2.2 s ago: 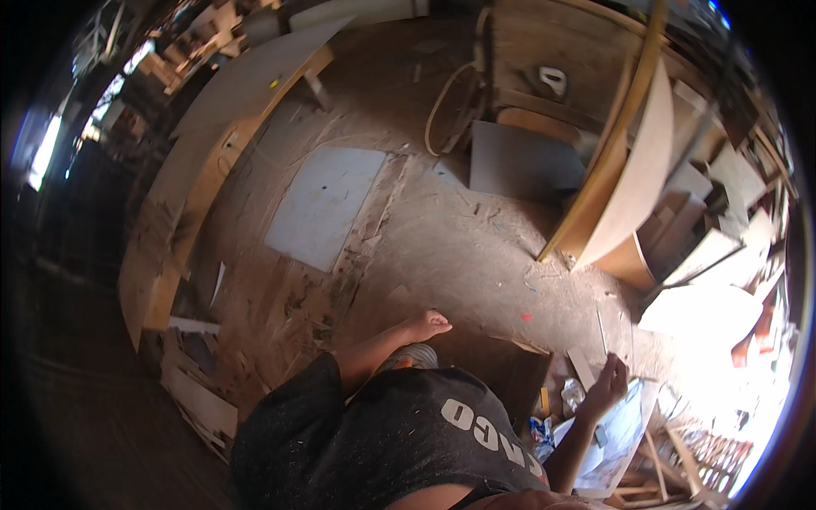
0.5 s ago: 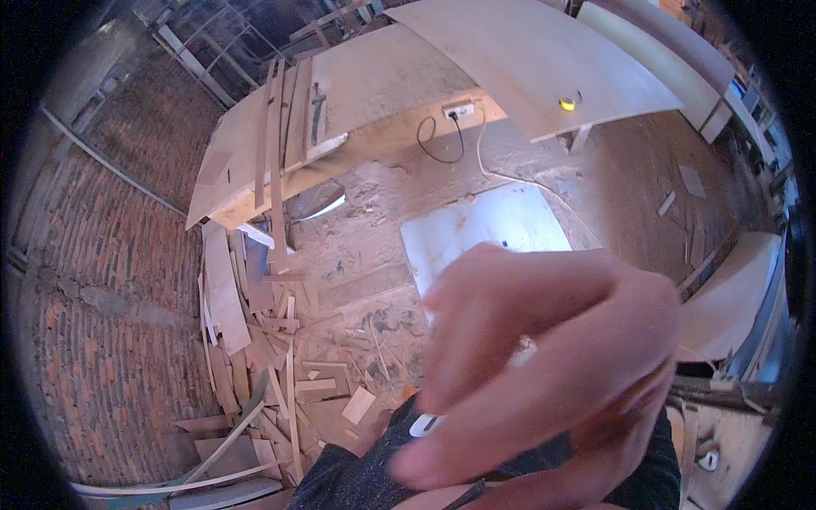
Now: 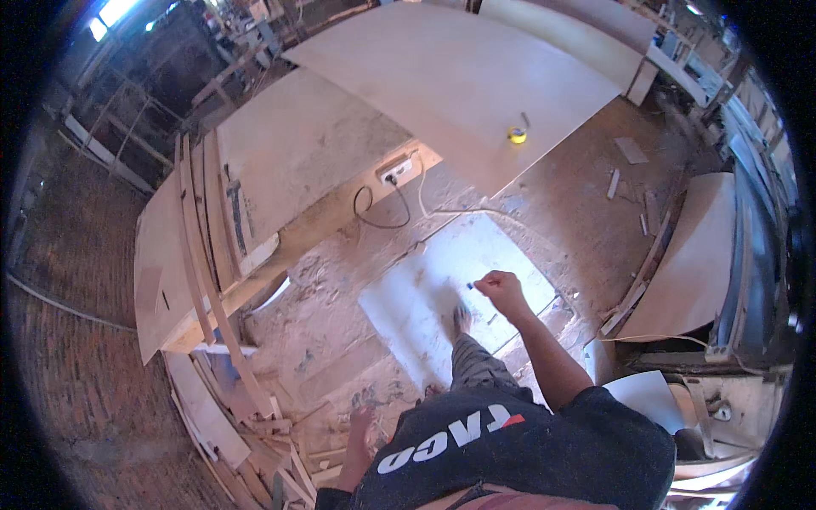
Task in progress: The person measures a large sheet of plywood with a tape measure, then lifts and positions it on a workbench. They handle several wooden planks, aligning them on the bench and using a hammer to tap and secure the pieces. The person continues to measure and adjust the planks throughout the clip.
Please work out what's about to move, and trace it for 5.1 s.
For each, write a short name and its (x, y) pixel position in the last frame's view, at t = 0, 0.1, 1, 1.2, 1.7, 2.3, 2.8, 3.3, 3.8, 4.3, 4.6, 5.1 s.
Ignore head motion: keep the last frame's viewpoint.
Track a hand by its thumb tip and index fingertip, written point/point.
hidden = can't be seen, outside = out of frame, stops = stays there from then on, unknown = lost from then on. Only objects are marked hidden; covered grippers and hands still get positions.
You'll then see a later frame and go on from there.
yellow tape measure: (516, 135) (516, 135) (516, 135) (516, 135) (514, 142) (468, 157) (443, 179) (384, 201) (449, 190) (407, 209) (418, 196) (420, 201)
black power cord: (381, 207) (381, 207) (379, 227) (380, 226) (365, 220) stops
left hand: (373, 405)/(374, 407) (372, 403)/(374, 404) (352, 352)/(355, 357) (353, 348)/(354, 352) (382, 239)/(381, 243) (450, 156)/(458, 166) (449, 188)/(442, 193) (386, 238)/(378, 248) (448, 197)/(440, 212) (390, 245)/(380, 257) (410, 217)/(401, 228) (428, 205)/(412, 220)
right hand: (476, 283)/(482, 287) (471, 278)/(477, 280) (412, 229)/(417, 230) (419, 219)/(426, 216) (514, 157)/(514, 137) (464, 171)/(463, 158) (462, 170)/(457, 168) (595, 119)/(595, 119) (477, 169)/(474, 179) (541, 124)/(540, 127) (533, 128)/(533, 130) (535, 131)/(535, 136)

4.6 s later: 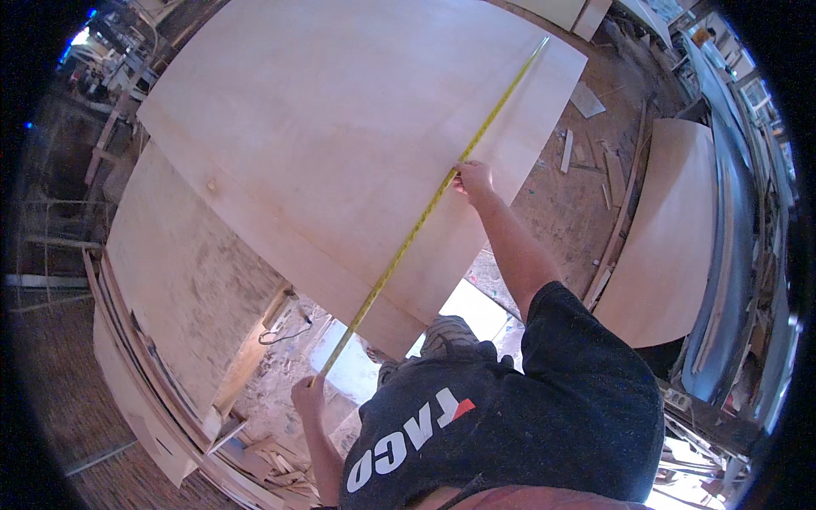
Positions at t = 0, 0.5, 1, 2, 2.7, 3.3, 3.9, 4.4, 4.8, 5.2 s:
yellow tape measure: (315, 384) (323, 360) (327, 353) (336, 355) (334, 355) (332, 356) (331, 355) (335, 355) (340, 344) (355, 331)
left hand: (319, 375)/(316, 384) (333, 352)/(323, 367) (331, 347)/(324, 354) (340, 349)/(334, 358) (340, 349)/(334, 359) (341, 349)/(333, 358) (339, 348)/(332, 358) (342, 349)/(334, 356) (344, 340)/(338, 347) (359, 326)/(352, 330)
right hand: (454, 163)/(454, 167) (458, 156)/(459, 163) (458, 151)/(463, 155) (460, 152)/(464, 156) (457, 154)/(463, 158) (451, 158)/(456, 162) (453, 157)/(459, 161) (453, 159)/(460, 163) (456, 153)/(461, 157) (480, 126)/(472, 126)

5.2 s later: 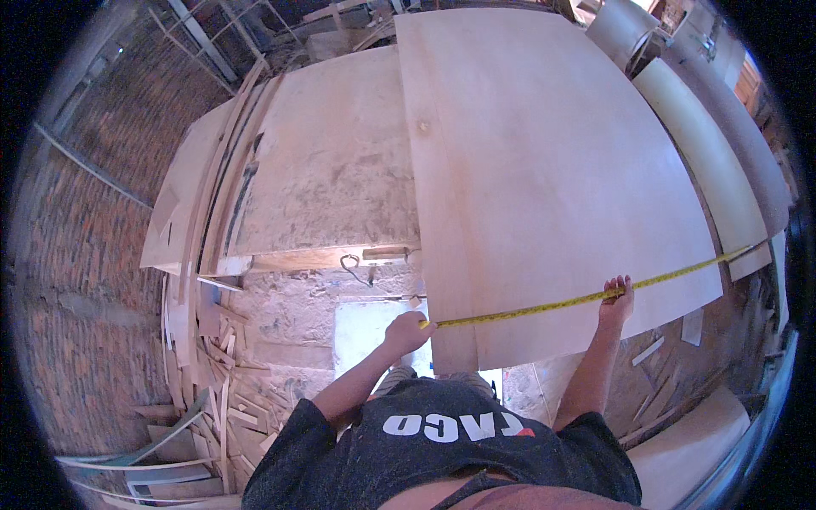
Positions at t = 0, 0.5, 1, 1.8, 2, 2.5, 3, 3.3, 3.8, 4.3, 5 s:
yellow tape measure: (422, 325) (404, 329) (255, 308) (214, 228) (220, 202) (233, 179) (246, 176) (247, 176) (244, 211) (271, 232) (292, 220)
long narrow plywood strip: (431, 153) (431, 153) (431, 153) (431, 153) (431, 153) (431, 153) (431, 153) (431, 153) (431, 153) (438, 150) (401, 140)
left hand: (435, 325)/(424, 323) (418, 328)/(409, 328) (281, 309)/(273, 308) (225, 231)/(220, 232) (229, 202)/(224, 205) (244, 179)/(241, 182) (253, 174)/(246, 177) (246, 178)/(241, 179) (249, 211)/(245, 215) (276, 232)/(269, 241) (309, 232)/(299, 221)
right hand: (630, 281)/(625, 276) (560, 268)/(544, 272) (483, 247)/(470, 255) (337, 193)/(338, 197) (329, 211)/(333, 214) (347, 297)/(351, 298) (362, 353)/(368, 356) (354, 357)/(358, 361) (375, 314)/(380, 317) (448, 287)/(454, 251) (405, 290)/(408, 255)

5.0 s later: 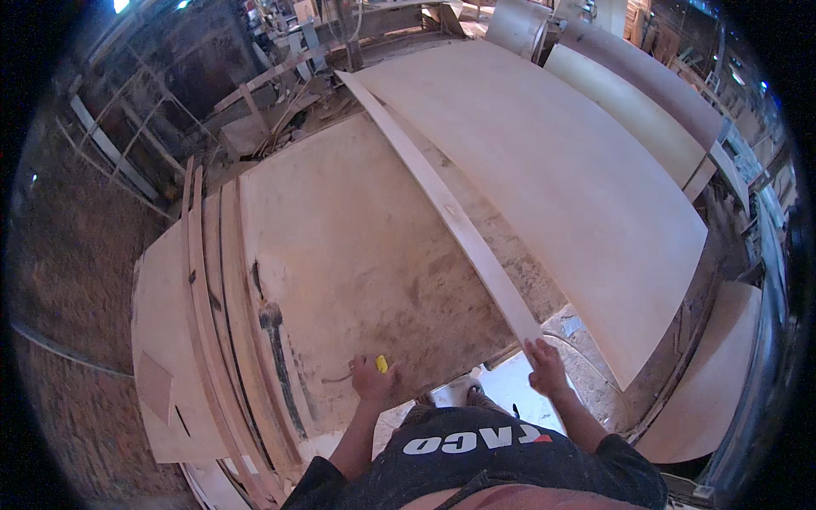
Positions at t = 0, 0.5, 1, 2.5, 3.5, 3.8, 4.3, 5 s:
large plywood sheet: (561, 172) (561, 172) (561, 172) (615, 209) (632, 206) (636, 204) (644, 193) (659, 190)
long narrow plywood strip: (464, 229) (433, 228) (449, 244) (421, 186) stops
left hand: (398, 367)/(376, 359) (390, 361)/(375, 347) (437, 359)/(424, 344) (621, 323)/(617, 325) (609, 267)/(608, 277) (602, 232)/(598, 234) (625, 231)/(618, 230) (660, 226)/(655, 223)
right hand: (537, 372)/(529, 342) (481, 354)/(477, 326) (527, 377)/(533, 357) (654, 357)/(648, 361) (696, 334)/(691, 339) (713, 315)/(709, 320) (716, 290)/(714, 297) (726, 261)/(724, 267)

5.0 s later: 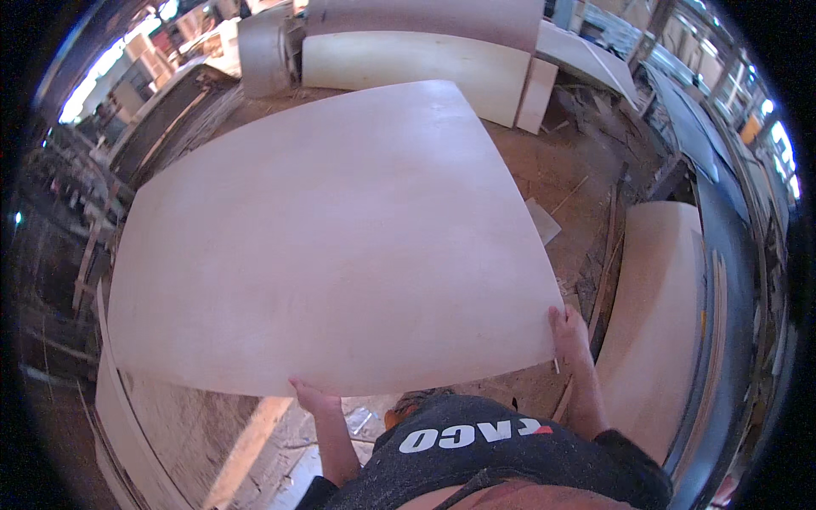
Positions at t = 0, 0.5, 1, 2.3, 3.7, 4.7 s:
large plywood sheet: (338, 249) (314, 193) (380, 207) (325, 181) (472, 195) (446, 110)
left hand: (290, 372)/(301, 352) (275, 294)/(285, 282) (375, 317)/(377, 306) (304, 263)/(308, 264) (447, 216)/(439, 226) (526, 91)/(514, 91)
right hand: (553, 308)/(557, 314) (514, 210)/(522, 219) (587, 226)/(589, 238) (534, 202)/(536, 206) (618, 296)/(621, 312) (544, 87)/(559, 89)

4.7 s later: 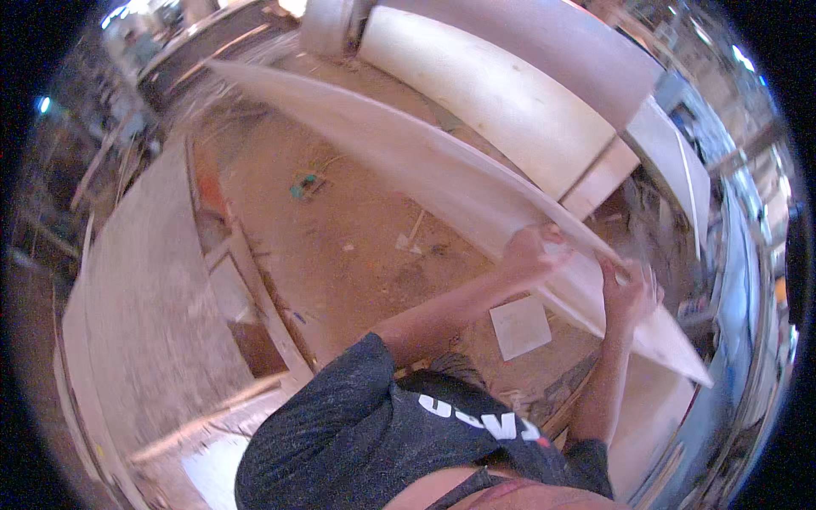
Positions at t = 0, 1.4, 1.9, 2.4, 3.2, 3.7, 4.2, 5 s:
large plywood sheet: (459, 198) (489, 71) (566, 111) (538, 75) (477, 33) (489, 15) (516, 15) (536, 62)
left hand: (571, 256)/(557, 238) (437, 25)/(422, 28) (424, 9)/(416, 15) (402, 12)/(398, 10) outside/(409, 4) outside outside (421, 85)/(414, 84)
right hand: (603, 258)/(622, 270) (620, 153)/(640, 154) (599, 112)/(627, 127) (617, 111)/(628, 131) (649, 131)/(652, 146) (692, 114)/(690, 128) (643, 87)/(649, 93) (620, 59)/(625, 65)

